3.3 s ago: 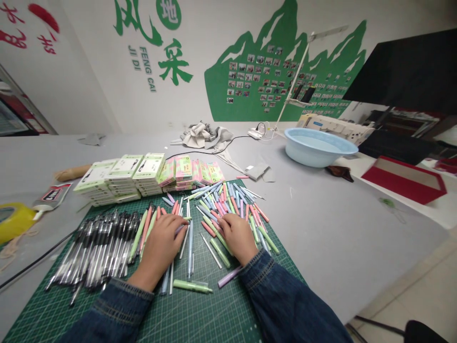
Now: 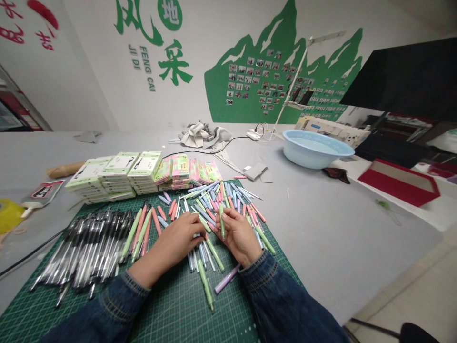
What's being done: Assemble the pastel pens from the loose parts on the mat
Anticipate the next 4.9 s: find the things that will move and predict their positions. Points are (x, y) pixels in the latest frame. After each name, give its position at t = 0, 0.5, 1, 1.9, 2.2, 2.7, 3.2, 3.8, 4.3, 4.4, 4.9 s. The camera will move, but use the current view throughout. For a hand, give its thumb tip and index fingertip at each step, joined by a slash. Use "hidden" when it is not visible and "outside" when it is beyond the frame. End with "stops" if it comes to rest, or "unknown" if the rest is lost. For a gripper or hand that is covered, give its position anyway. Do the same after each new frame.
green pen rear barrel: (222, 223) (222, 224) (223, 222) (211, 225) (207, 232) (211, 234) (231, 217) (231, 217) (221, 225) (218, 228) (216, 232)
green pen front section: (188, 217) (188, 217) (188, 217) (188, 217) (188, 217) (188, 217) (188, 217) (188, 217) (186, 187) (188, 185) (199, 195)
thin pen refill: (209, 256) (209, 256) (210, 248) (197, 212) (199, 219) hidden hidden hidden hidden hidden hidden
left hand: (203, 238)/(206, 238) (203, 236)/(210, 237) (194, 234)/(198, 237) (179, 210)/(188, 209) (194, 215)/(201, 214) (205, 210)/(204, 210) (212, 246)/(221, 241) (179, 213)/(180, 215) (187, 189)/(190, 187) (189, 184)/(192, 183) (200, 194)/(200, 192)
right hand: (219, 214)/(220, 211) (220, 214)/(218, 211) (222, 214)/(221, 211) (209, 224)/(206, 220) (205, 230)/(199, 229) (209, 228)/(202, 228) (232, 206)/(225, 205) (231, 206)/(225, 205) (218, 216)/(211, 216) (214, 218)/(208, 218) (210, 222)/(204, 222)

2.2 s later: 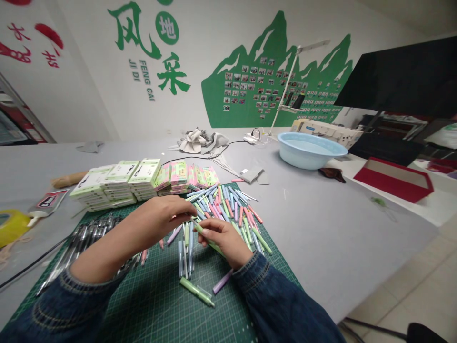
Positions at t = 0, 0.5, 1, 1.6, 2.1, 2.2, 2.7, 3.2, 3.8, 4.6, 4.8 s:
green pen rear barrel: (204, 232) (207, 234) (226, 218) (226, 218) (216, 226) (214, 228) (212, 233) (207, 231) (206, 241) (202, 244) (203, 248)
green pen front section: (187, 220) (187, 220) (187, 220) (187, 220) (182, 191) (184, 189) (195, 198) (194, 211) (194, 215) (190, 218) (190, 219)
left hand: (191, 217)/(198, 216) (201, 211)/(200, 212) (210, 247)/(219, 243) (178, 217)/(179, 219) (184, 192)/(187, 191) (185, 188)/(188, 187) (195, 197)/(196, 195) (196, 213)/(197, 207) (195, 215)/(199, 208) (190, 216)/(193, 210) (190, 217)/(194, 210)
right hand: (201, 231)/(196, 231) (204, 229)/(198, 229) (227, 207)/(220, 207) (226, 207)/(220, 207) (213, 217)/(208, 217) (210, 219)/(204, 220) (206, 223)/(200, 223) (197, 233)/(206, 226) (202, 226)/(197, 230) (197, 231)/(197, 233) (201, 224)/(191, 238)

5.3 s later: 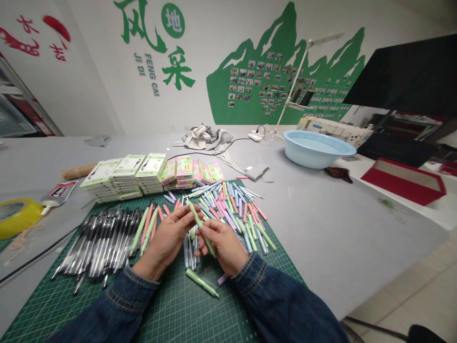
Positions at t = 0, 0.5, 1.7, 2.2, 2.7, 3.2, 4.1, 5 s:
green pen rear barrel: (208, 243) (200, 233) (191, 236) (198, 252) (199, 245) (197, 245) (196, 241) (209, 227)
green pen front section: (196, 215) (181, 210) (178, 214) (184, 222) (186, 219) (183, 218) (183, 212) (165, 229)
left hand: (196, 213)/(198, 208) (178, 207)/(180, 202) (176, 209)/(177, 203) (186, 216)/(185, 214) (187, 214)/(187, 216) (190, 212)/(186, 217) (191, 207)/(180, 214) (179, 220)/(168, 222)
right hand: (201, 225)/(199, 233) (210, 217)/(191, 222) (193, 248)/(187, 238) (192, 242)/(188, 241) (191, 244)/(194, 233) (189, 246)/(193, 234) (190, 247)/(189, 225) (204, 229)/(205, 212)

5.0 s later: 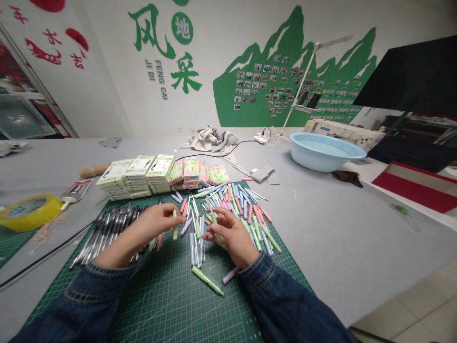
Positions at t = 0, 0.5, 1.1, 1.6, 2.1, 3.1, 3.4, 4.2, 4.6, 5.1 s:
green pen rear barrel: (216, 226) (225, 219) (219, 224) (217, 226) (216, 227) (211, 239) (210, 240) (208, 239) (207, 237) (209, 241)
green pen front section: (175, 225) (187, 245) stops
green pen front section: (198, 228) (198, 228) (190, 188) (195, 189) (206, 204) (199, 213) (199, 212) (197, 214) stops
left hand: (187, 218)/(177, 220) (198, 223)/(192, 227) (192, 191)/(192, 191) (198, 191)/(199, 190) (208, 204)/(208, 203) (200, 214)/(204, 211) (204, 213)/(206, 213) (197, 214)/(200, 210) (201, 214)/(202, 213) (196, 212)/(200, 207)
right hand: (211, 227)/(211, 211) (221, 217)/(222, 203) (213, 224)/(214, 209) (211, 228)/(210, 213) (210, 227)/(212, 216) (205, 227)/(199, 236) stops

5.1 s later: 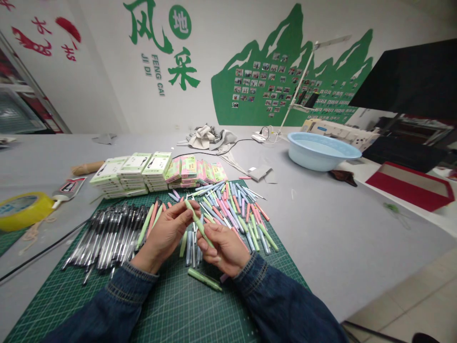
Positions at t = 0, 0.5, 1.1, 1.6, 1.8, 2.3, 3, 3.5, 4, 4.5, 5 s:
green pen rear barrel: (207, 240) (203, 235) (200, 230) (205, 241) (203, 232) (205, 231) (205, 230) (204, 229) (206, 228) (226, 211) (228, 209)
green pen front section: (192, 212) (192, 212) (185, 209) (192, 215) (192, 215) (198, 211) (197, 210) (188, 202) (179, 190) (191, 221) (192, 220)
left hand: (194, 211)/(198, 206) (194, 213)/(197, 209) (182, 205)/(182, 200) (197, 212)/(194, 214) (199, 211)/(190, 218) (200, 213)/(195, 215) (198, 208)/(198, 212) (197, 203)/(189, 209) (178, 185)/(176, 188) (199, 211)/(195, 216) (206, 202)/(210, 203)
right hand: (203, 228)/(199, 236) (200, 236)/(199, 244) (202, 246)/(193, 222) (202, 229)/(193, 239) (196, 233)/(199, 235) (199, 231)/(201, 234) (200, 230)/(203, 234) (201, 231)/(202, 233) (200, 231)/(195, 219) (223, 211)/(220, 202) (224, 208)/(223, 201)

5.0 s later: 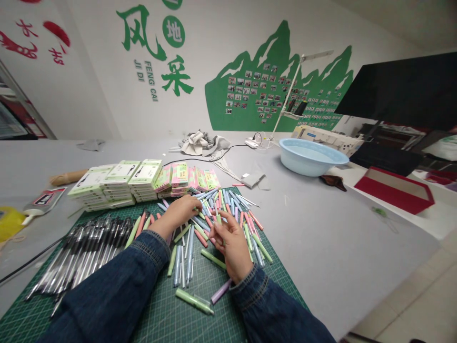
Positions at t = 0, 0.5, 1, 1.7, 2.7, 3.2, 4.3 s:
green pen rear barrel: (219, 221) (216, 225) (211, 233) (209, 237) (208, 247) (207, 251) (204, 255)
green pen front section: (197, 200) (189, 195) (190, 198) (200, 216) (195, 223) (194, 226) (191, 228)
left hand: (197, 213)/(202, 213) (192, 196)/(193, 197) (192, 196)/(192, 196) (202, 217)/(202, 213) (197, 220)/(200, 216) (196, 225)/(201, 220) (195, 224)/(200, 221)
right hand: (216, 221)/(214, 212) (211, 225)/(210, 216) (204, 232)/(201, 221) (200, 237)/(207, 234) (199, 237)/(201, 235) (196, 240)/(202, 241) (200, 233)/(194, 251)

